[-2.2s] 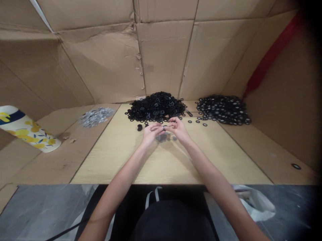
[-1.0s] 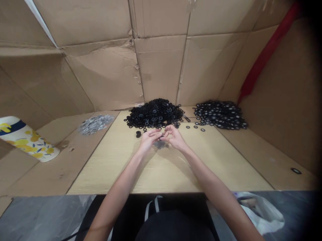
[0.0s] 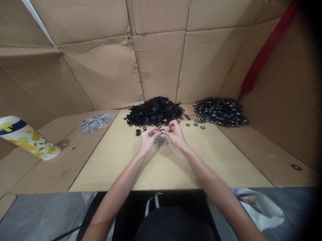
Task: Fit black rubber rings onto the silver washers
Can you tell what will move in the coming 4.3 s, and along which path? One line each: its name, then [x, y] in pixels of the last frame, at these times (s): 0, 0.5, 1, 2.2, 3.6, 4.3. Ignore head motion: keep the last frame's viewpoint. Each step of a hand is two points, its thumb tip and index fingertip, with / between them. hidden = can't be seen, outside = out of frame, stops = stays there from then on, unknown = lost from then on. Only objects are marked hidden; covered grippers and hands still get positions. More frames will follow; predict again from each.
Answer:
left hand: [162, 133]/[160, 129] [161, 132]/[157, 126] [162, 132]/[159, 128] [159, 132]/[156, 129] [160, 132]/[159, 131] [150, 143]/[151, 139]
right hand: [162, 131]/[168, 126] [163, 131]/[166, 127] [162, 131]/[165, 126] [161, 131]/[165, 128] [165, 133]/[160, 131] [174, 144]/[174, 138]

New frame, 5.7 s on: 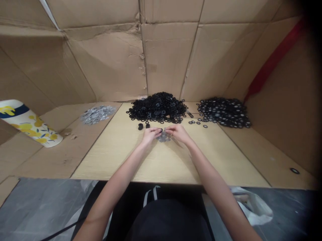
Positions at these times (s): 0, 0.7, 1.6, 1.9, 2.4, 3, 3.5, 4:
left hand: [161, 130]/[161, 130] [167, 133]/[166, 131] [167, 133]/[165, 128] [167, 133]/[165, 127] [168, 133]/[166, 127] [169, 134]/[166, 126] [164, 128]/[159, 122] [165, 128]/[161, 121]
right hand: [166, 131]/[163, 132] [165, 129]/[164, 130] [165, 131]/[166, 126] [164, 130]/[167, 125] [163, 128]/[167, 125] [163, 128]/[168, 125] [165, 127]/[172, 122] [163, 130]/[168, 124]

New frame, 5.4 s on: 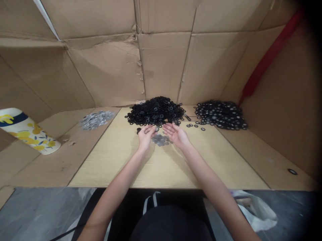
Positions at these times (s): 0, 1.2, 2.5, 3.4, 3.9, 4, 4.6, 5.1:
black rubber ring: [157, 129] [160, 131] [161, 132] [161, 132] [160, 130] [160, 130] [162, 132] [162, 133]
silver washer: [157, 129] [160, 131] [161, 132] [161, 132] [160, 130] [160, 130] [162, 132] [162, 133]
left hand: [155, 127]/[153, 126] [159, 129]/[155, 128] [160, 130]/[156, 129] [160, 130]/[157, 129] [160, 130]/[155, 128] [160, 131]/[156, 128] [164, 135]/[159, 129] [165, 136]/[158, 130]
right hand: [172, 123]/[167, 123] [173, 120]/[172, 128] [170, 126]/[169, 119] [172, 125]/[168, 118] [160, 130]/[160, 127] [160, 130]/[161, 127] [161, 131]/[164, 127] [162, 132]/[166, 127]

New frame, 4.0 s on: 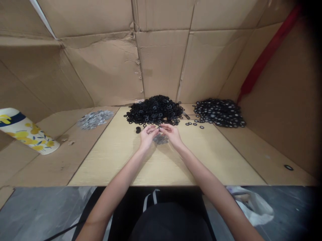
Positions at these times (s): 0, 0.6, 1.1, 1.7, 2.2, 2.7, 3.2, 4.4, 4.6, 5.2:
left hand: [159, 129]/[155, 127] [163, 133]/[158, 127] [164, 135]/[157, 128] [161, 130]/[155, 126] [162, 131]/[159, 125] [165, 138]/[162, 127] [161, 133]/[159, 128] [162, 130]/[160, 126] [163, 132]/[160, 128] [162, 133]/[159, 131]
right hand: [159, 129]/[159, 126] [160, 130]/[163, 126] [161, 130]/[165, 126] [160, 133]/[164, 126] [161, 128]/[165, 125] [159, 132]/[162, 127] [162, 131]/[166, 125] [161, 129]/[167, 123] [161, 130]/[165, 124] [164, 134]/[163, 128]

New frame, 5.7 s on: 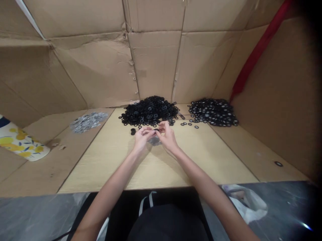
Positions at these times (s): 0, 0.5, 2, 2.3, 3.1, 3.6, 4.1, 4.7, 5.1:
black rubber ring: hidden hidden hidden [143, 131] [148, 134] [148, 134] [150, 134] [153, 133] [153, 133]
left hand: [155, 131]/[151, 129] [155, 131]/[155, 129] [144, 140]/[146, 137] [145, 137]/[146, 132] [149, 133]/[149, 130] [151, 132]/[148, 131] [151, 133]/[150, 131] [155, 135]/[155, 131] [156, 137]/[156, 132]
right hand: [156, 131]/[159, 126] [156, 133]/[153, 130] [157, 142]/[159, 137] [158, 139]/[155, 138] [156, 136]/[154, 138] [154, 135]/[154, 134] stops

